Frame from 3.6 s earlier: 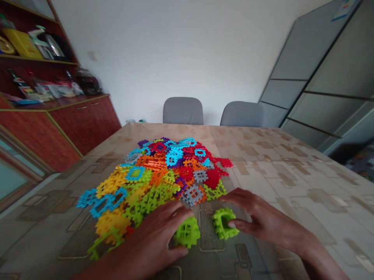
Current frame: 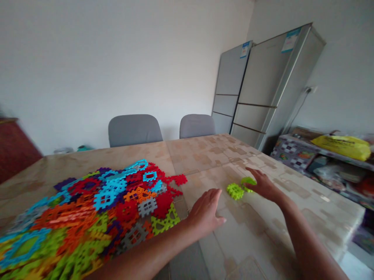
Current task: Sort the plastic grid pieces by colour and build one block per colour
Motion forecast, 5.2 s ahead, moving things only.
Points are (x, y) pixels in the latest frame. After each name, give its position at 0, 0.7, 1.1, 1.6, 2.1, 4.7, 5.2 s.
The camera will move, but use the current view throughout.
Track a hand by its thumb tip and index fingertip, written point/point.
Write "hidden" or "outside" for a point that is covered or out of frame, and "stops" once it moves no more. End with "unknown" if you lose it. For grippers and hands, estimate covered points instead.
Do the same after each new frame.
stack of green window grid pieces: (235, 191) (240, 189) (240, 189) (246, 190) stops
left hand: (223, 221)/(223, 192) (242, 192)/(238, 184) (243, 191)/(239, 182) (249, 193)/(245, 184) (250, 192)/(245, 183) unknown
right hand: (246, 182)/(242, 168) (249, 191)/(242, 172) (249, 191)/(241, 174) (252, 187)/(247, 172) (248, 181)/(245, 174) unknown

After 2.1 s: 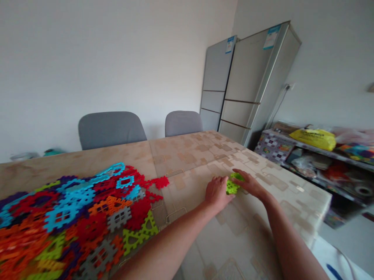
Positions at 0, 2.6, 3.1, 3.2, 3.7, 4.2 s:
stack of green frame pieces: (237, 180) hidden (237, 180) (237, 180) (234, 187) (234, 187)

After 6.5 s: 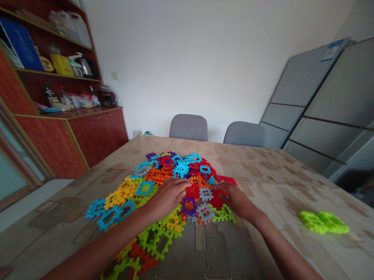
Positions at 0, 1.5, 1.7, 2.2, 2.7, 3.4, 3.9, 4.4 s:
solid red square piece: (219, 194) (223, 242) stops
red window grid piece: (192, 192) (194, 269) (193, 263) stops
left hand: (181, 191)/(191, 186) outside/(210, 262) outside/(204, 242) outside/(205, 245) outside/(209, 263) (173, 181)/(178, 176) (173, 149)/(172, 146) (173, 151)/(173, 152)
right hand: (219, 194)/(212, 192) (229, 264)/(211, 220) (229, 264)/(211, 220) (223, 192)/(217, 190) (237, 185)/(228, 183) (222, 187)/(216, 186) (207, 160)/(207, 157) (191, 158)/(188, 163)

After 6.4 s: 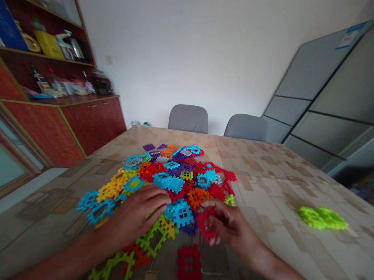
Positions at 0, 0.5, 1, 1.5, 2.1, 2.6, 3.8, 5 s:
red window grid piece: (189, 262) (188, 270) hidden hidden hidden hidden hidden hidden
red window grid piece: (206, 223) (193, 259) (187, 263) (186, 263) (186, 263) (186, 263) hidden hidden
red window grid piece: hidden hidden hidden (187, 186) (189, 189) (193, 236) (187, 263) (181, 268)
left hand: (165, 205)/(171, 207) outside/(190, 240) (168, 246)/(179, 237) (156, 194)/(169, 188) (148, 193)/(163, 197) (155, 197)/(165, 202) outside/(193, 239) outside/(185, 260)
right hand: (204, 218)/(197, 211) outside/(187, 237) outside/(184, 243) (190, 194)/(186, 181) (188, 195)/(187, 180) (203, 247)/(190, 209) (212, 233)/(207, 234) outside/(184, 255)

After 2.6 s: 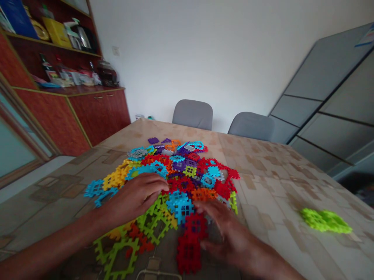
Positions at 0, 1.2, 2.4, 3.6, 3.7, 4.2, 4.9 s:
red window grid piece: (195, 228) (188, 252) (183, 256) (189, 252) (191, 252) (191, 259) (190, 253)
left hand: (160, 189)/(169, 194) outside/(194, 231) (160, 265)/(187, 250) (190, 270)/(188, 239) (195, 266)/(196, 232) outside/(201, 242) (186, 275)/(199, 237)
right hand: (204, 239)/(193, 202) (214, 226)/(208, 227) outside/(185, 245) (208, 262)/(198, 231) (214, 254)/(205, 232) (216, 272)/(209, 243) (215, 238)/(210, 231)

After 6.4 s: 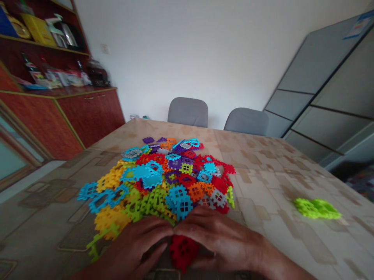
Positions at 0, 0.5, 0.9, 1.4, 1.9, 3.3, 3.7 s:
red frame piece: hidden hidden hidden (185, 182) (186, 182) (212, 243) (212, 244)
left hand: (163, 239)/(177, 236) (165, 247)/(171, 251) (163, 241)/(173, 244) (166, 243)/(175, 232) outside/(193, 231) (185, 270)/(198, 236) (190, 274)/(198, 234)
right hand: (189, 268)/(170, 236) outside/(177, 214) (187, 269)/(178, 214) (193, 252)/(180, 208) (187, 191)/(181, 181) (217, 259)/(209, 236) (217, 180)/(209, 183)

